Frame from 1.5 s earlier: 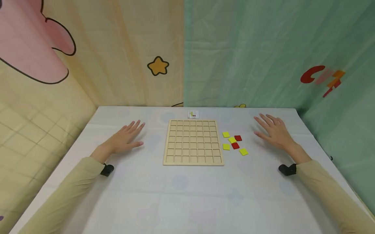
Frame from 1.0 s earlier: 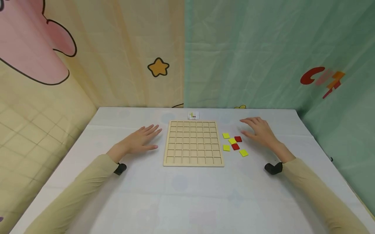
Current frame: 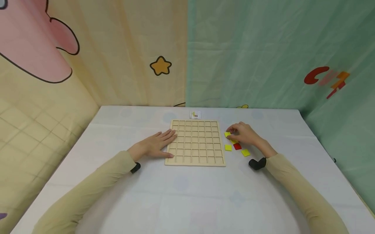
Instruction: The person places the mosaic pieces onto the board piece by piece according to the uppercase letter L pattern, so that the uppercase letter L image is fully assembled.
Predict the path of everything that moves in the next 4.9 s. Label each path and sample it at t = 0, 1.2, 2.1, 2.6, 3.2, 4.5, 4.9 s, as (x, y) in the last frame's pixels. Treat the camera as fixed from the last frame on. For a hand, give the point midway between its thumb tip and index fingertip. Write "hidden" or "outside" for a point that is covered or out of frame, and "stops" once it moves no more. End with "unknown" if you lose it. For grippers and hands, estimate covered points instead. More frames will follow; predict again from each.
yellow square mosaic tile: (227, 135) (227, 133) (222, 129) (210, 128) (196, 125) (188, 128) (188, 128)
right hand: (227, 135) (229, 135) (224, 131) (212, 128) (198, 127) (188, 128) (189, 128)

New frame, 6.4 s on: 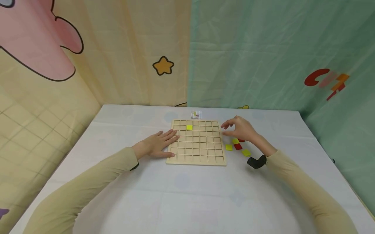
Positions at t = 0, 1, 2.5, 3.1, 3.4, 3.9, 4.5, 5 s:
yellow square mosaic tile: (229, 148) (229, 147) (229, 148) (226, 141) (220, 138) (210, 131) (197, 129) (191, 130)
right hand: (221, 131) (230, 148) (229, 149) (226, 142) (221, 139) (210, 132) (197, 130) (190, 131)

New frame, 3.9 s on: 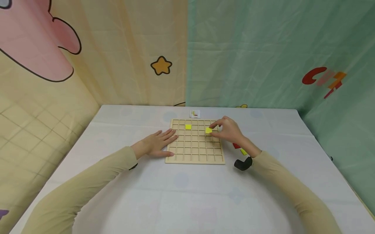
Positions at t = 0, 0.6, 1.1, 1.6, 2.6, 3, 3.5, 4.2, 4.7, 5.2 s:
yellow square mosaic tile: (209, 131) (196, 128) (190, 129) (189, 131) stops
right hand: (209, 132) (195, 129) (189, 131) (187, 132) (187, 132) (188, 132) (194, 129) (214, 127) (226, 131) (235, 138)

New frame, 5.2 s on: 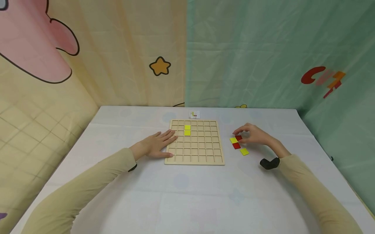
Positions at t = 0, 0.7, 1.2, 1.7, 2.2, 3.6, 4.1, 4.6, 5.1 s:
yellow square mosaic tile: (234, 140) (234, 140) (233, 140) (232, 138) (231, 137) (214, 131) (203, 132) (193, 134) (188, 137)
right hand: (235, 139) (234, 140) (233, 140) (233, 140) (232, 139) (214, 133) (204, 134) (193, 136) (188, 138)

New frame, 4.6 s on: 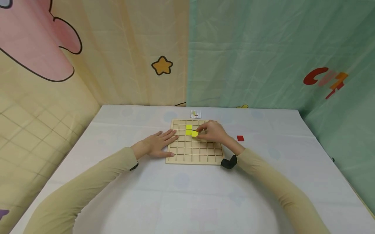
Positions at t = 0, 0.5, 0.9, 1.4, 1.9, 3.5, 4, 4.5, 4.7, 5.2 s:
right hand: (195, 135) (189, 137) (189, 139) (189, 139) (188, 139) (213, 130) (231, 133) (243, 141) (246, 145) (246, 152)

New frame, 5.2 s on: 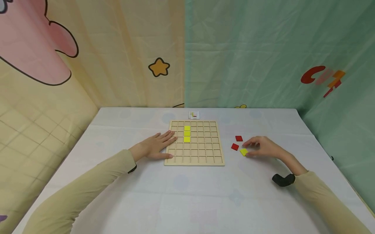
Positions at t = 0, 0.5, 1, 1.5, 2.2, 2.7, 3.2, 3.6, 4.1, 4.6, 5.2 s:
yellow square mosaic tile: (244, 152) (245, 152) (244, 153) (242, 150) (229, 145) (216, 141) (204, 141) (193, 144) (187, 145) stops
right hand: (244, 152) (245, 154) (246, 155) (245, 152) (231, 147) (218, 144) (204, 143) (194, 145) (187, 146) (187, 146) (197, 142)

